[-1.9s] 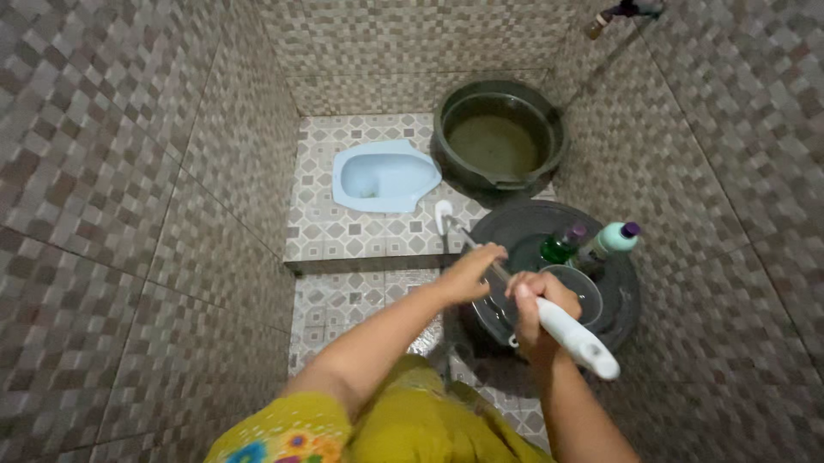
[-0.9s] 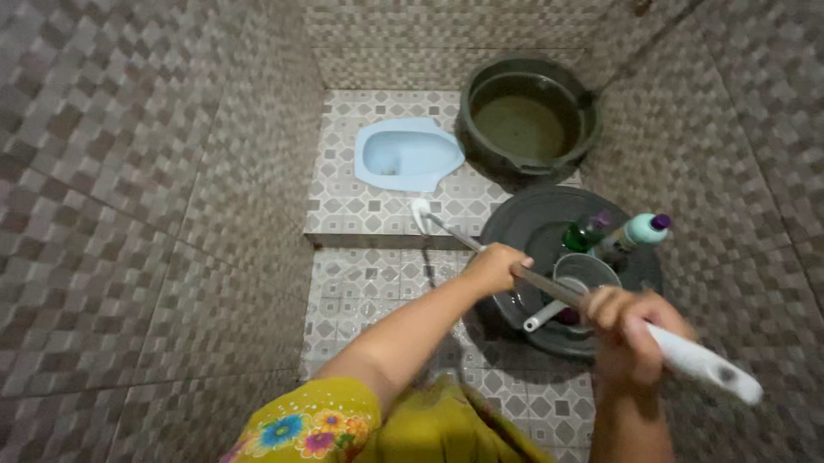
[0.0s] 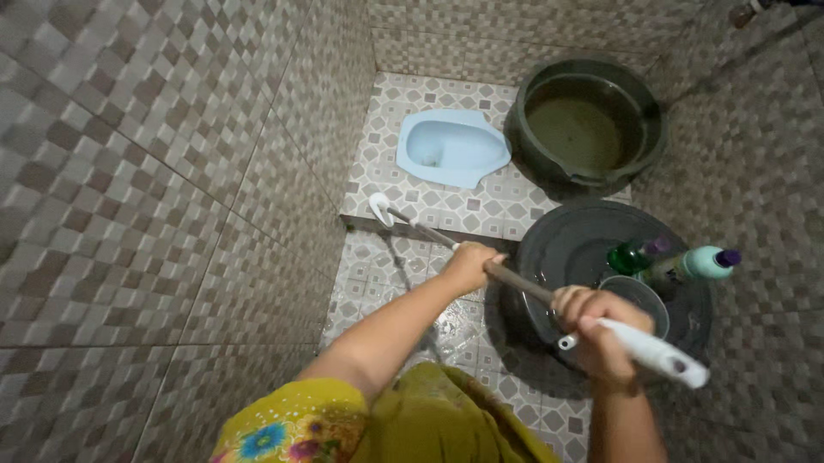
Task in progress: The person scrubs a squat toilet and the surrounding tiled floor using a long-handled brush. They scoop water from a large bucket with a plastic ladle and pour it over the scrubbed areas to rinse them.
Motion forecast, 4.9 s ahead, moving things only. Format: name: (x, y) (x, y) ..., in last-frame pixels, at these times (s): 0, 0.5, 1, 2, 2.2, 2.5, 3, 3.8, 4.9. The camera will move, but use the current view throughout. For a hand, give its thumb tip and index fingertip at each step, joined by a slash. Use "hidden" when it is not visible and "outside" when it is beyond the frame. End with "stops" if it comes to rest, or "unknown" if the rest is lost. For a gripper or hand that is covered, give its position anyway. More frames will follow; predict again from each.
long-handled white scrub brush: (512, 279) (540, 282) (535, 280) (424, 169) (422, 155) (456, 171) (429, 144) (453, 162) (415, 198)
left hand: (505, 263)/(498, 266) (519, 271)/(519, 268) (519, 260)/(505, 269) (429, 164)/(436, 158) (431, 155)/(431, 151) (439, 189)/(449, 180) (428, 150)/(428, 148) (454, 167)/(447, 166) (423, 188)/(414, 196)
right hand: (596, 324)/(590, 328) (621, 330)/(613, 341) (607, 330)/(603, 344) (414, 171)/(421, 183) (412, 157)/(416, 167) (477, 150)/(494, 171) (422, 136)/(432, 149) (457, 158)/(465, 168) (406, 209)/(425, 217)

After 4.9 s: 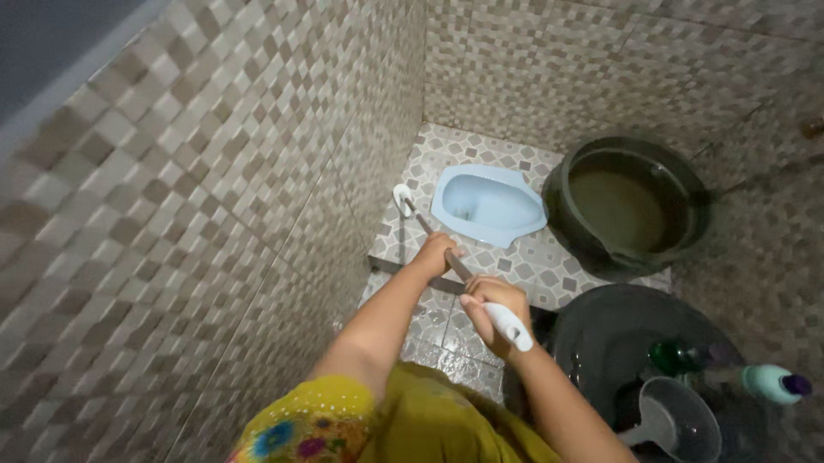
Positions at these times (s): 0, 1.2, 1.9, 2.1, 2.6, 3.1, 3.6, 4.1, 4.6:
long-handled white scrub brush: (461, 270) (523, 371) (538, 343) (549, 347) (532, 270) (466, 166) (497, 170) (503, 168) (529, 172)
left hand: (465, 251)/(453, 257) (508, 336)/(496, 344) (518, 320)/(513, 318) (522, 317)/(520, 315) (504, 263)/(505, 262) (470, 169)/(470, 163) (483, 175)/(485, 177) (497, 172)/(503, 171) (509, 182)/(511, 182)
right hand: (462, 297)/(481, 309) (560, 440)/outside (573, 405)/(594, 425) (586, 402)/(615, 427) (566, 282)/(594, 297) (468, 162)/(479, 172) (513, 161)/(529, 174) (506, 158)/(519, 166) (547, 157)/(562, 167)

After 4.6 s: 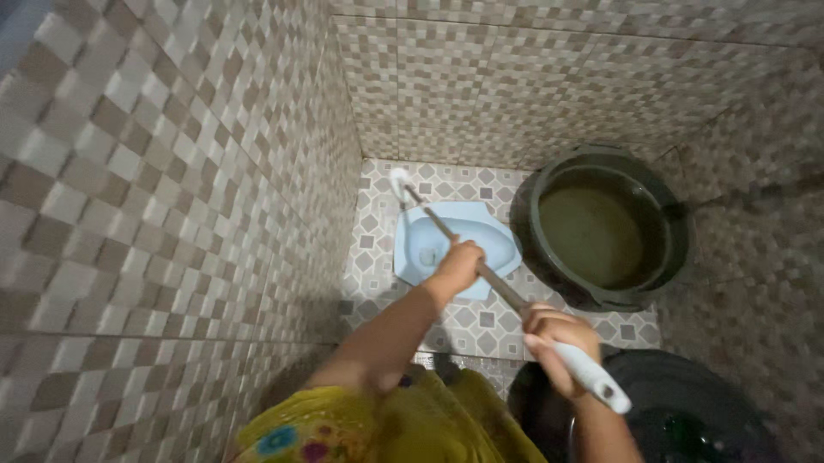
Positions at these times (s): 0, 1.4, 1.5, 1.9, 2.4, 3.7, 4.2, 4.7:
long-handled white scrub brush: (502, 289) (501, 289) (503, 291) (514, 288) (560, 285) (577, 333) (567, 352) (592, 364)
left hand: (479, 267)/(481, 267) (473, 267)/(480, 265) (477, 266)/(485, 263) (487, 265)/(492, 261) (533, 265)/(542, 259) (551, 310)/(561, 305) (546, 311)/(554, 311) (572, 310)/(573, 303)
right hand: (526, 336)/(547, 352) (536, 342)/(561, 352) (531, 341)/(555, 354) (552, 334)/(576, 347) (584, 334)/(610, 351) (608, 403)/(639, 427) (582, 413)/(607, 441) outside

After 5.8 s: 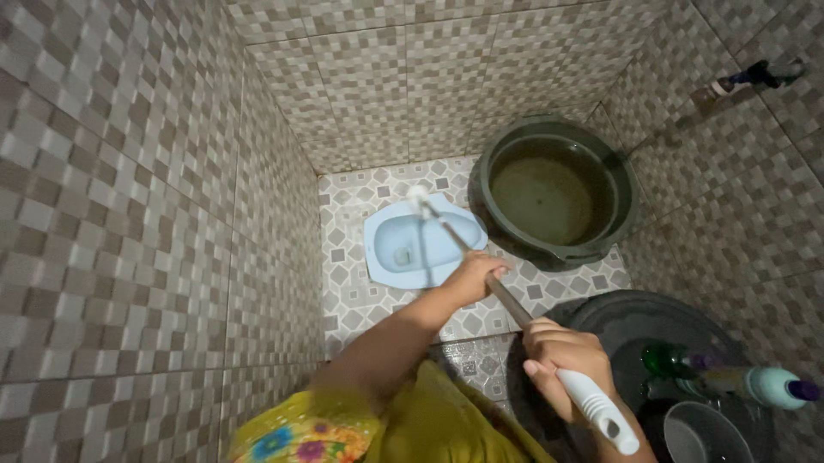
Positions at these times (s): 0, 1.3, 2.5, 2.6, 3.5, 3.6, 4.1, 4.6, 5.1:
long-handled white scrub brush: (512, 306) (519, 301) (440, 318) (452, 341) (465, 459) (464, 453) outside outside outside
left hand: (502, 267)/(507, 266) (509, 266)/(514, 264) (441, 281)/(448, 278) (446, 305)/(456, 295) (454, 385)/(463, 379) (453, 383)/(463, 371) (528, 423)/(542, 415) (543, 427)/(554, 420) (539, 418)/(558, 410)
right hand: (525, 355)/(550, 371) (532, 360)/(560, 375) (438, 387)/(464, 396) (445, 414)/(480, 425) outside outside outside outside outside

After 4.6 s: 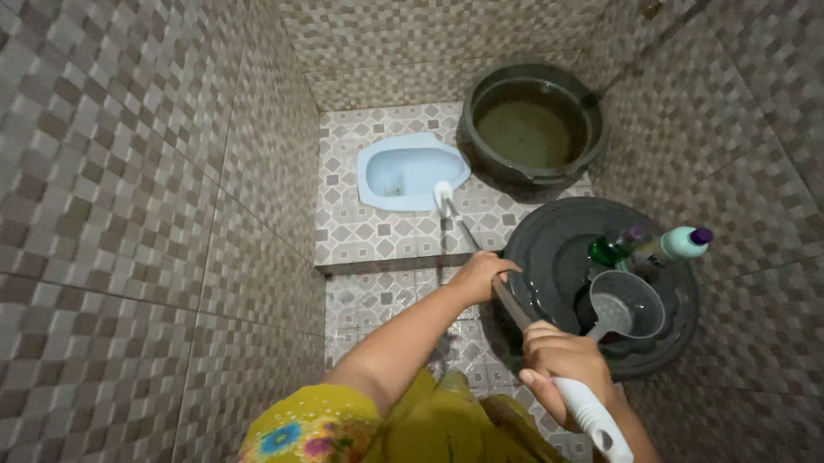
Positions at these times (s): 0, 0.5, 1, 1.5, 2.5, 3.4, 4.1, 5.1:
long-handled white scrub brush: (515, 310) (520, 301) (553, 297) (523, 253) (487, 194) (447, 186) (442, 198) (430, 117)
left hand: (506, 276)/(515, 270) (504, 277)/(519, 268) (524, 272)/(542, 258) (518, 243)/(518, 239) (489, 194)/(493, 188) (461, 190)/(462, 187) (442, 200)/(456, 193) (433, 142)/(435, 136)
right hand: (524, 372)/(550, 383) (524, 352)/(547, 366) (571, 356)/(591, 371) (536, 301)/(557, 307) (488, 190)/(507, 198) (434, 199)/(452, 189) (440, 222)/(459, 212) (424, 106)/(436, 96)

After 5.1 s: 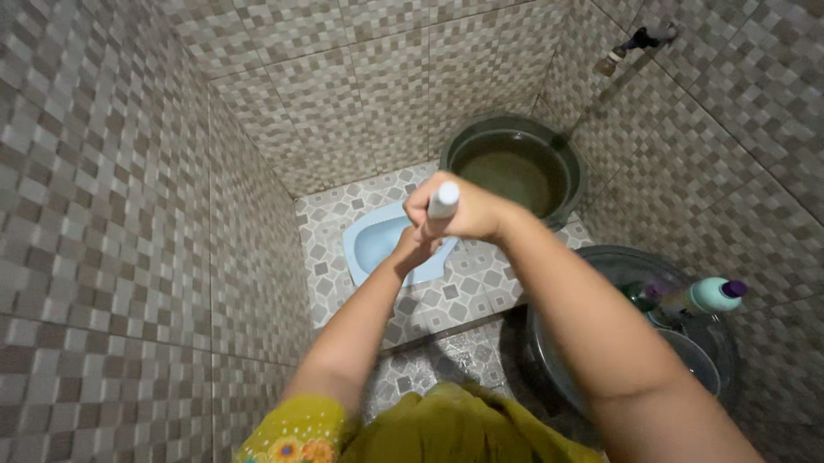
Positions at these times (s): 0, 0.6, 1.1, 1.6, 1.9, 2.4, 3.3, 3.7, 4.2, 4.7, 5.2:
long-handled white scrub brush: (435, 221) (411, 231) (413, 249) (421, 253) (443, 246) (620, 289) (564, 425) (545, 386) (555, 396) outside outside
left hand: (440, 232)/(441, 225) (435, 239)/(431, 233) (400, 265)/(409, 251) (433, 239)/(432, 229) (445, 248)/(450, 232) (552, 279)/(567, 260) (553, 382)/(555, 380) (541, 362)/(536, 354) (549, 364)/(548, 358) outside outside
right hand: (432, 237)/(443, 227) (409, 247)/(422, 232) (413, 258)/(424, 240) (418, 270)/(433, 252) (447, 274)/(460, 261) (802, 364)/(774, 350) outside (551, 440)/(564, 459) outside outside outside

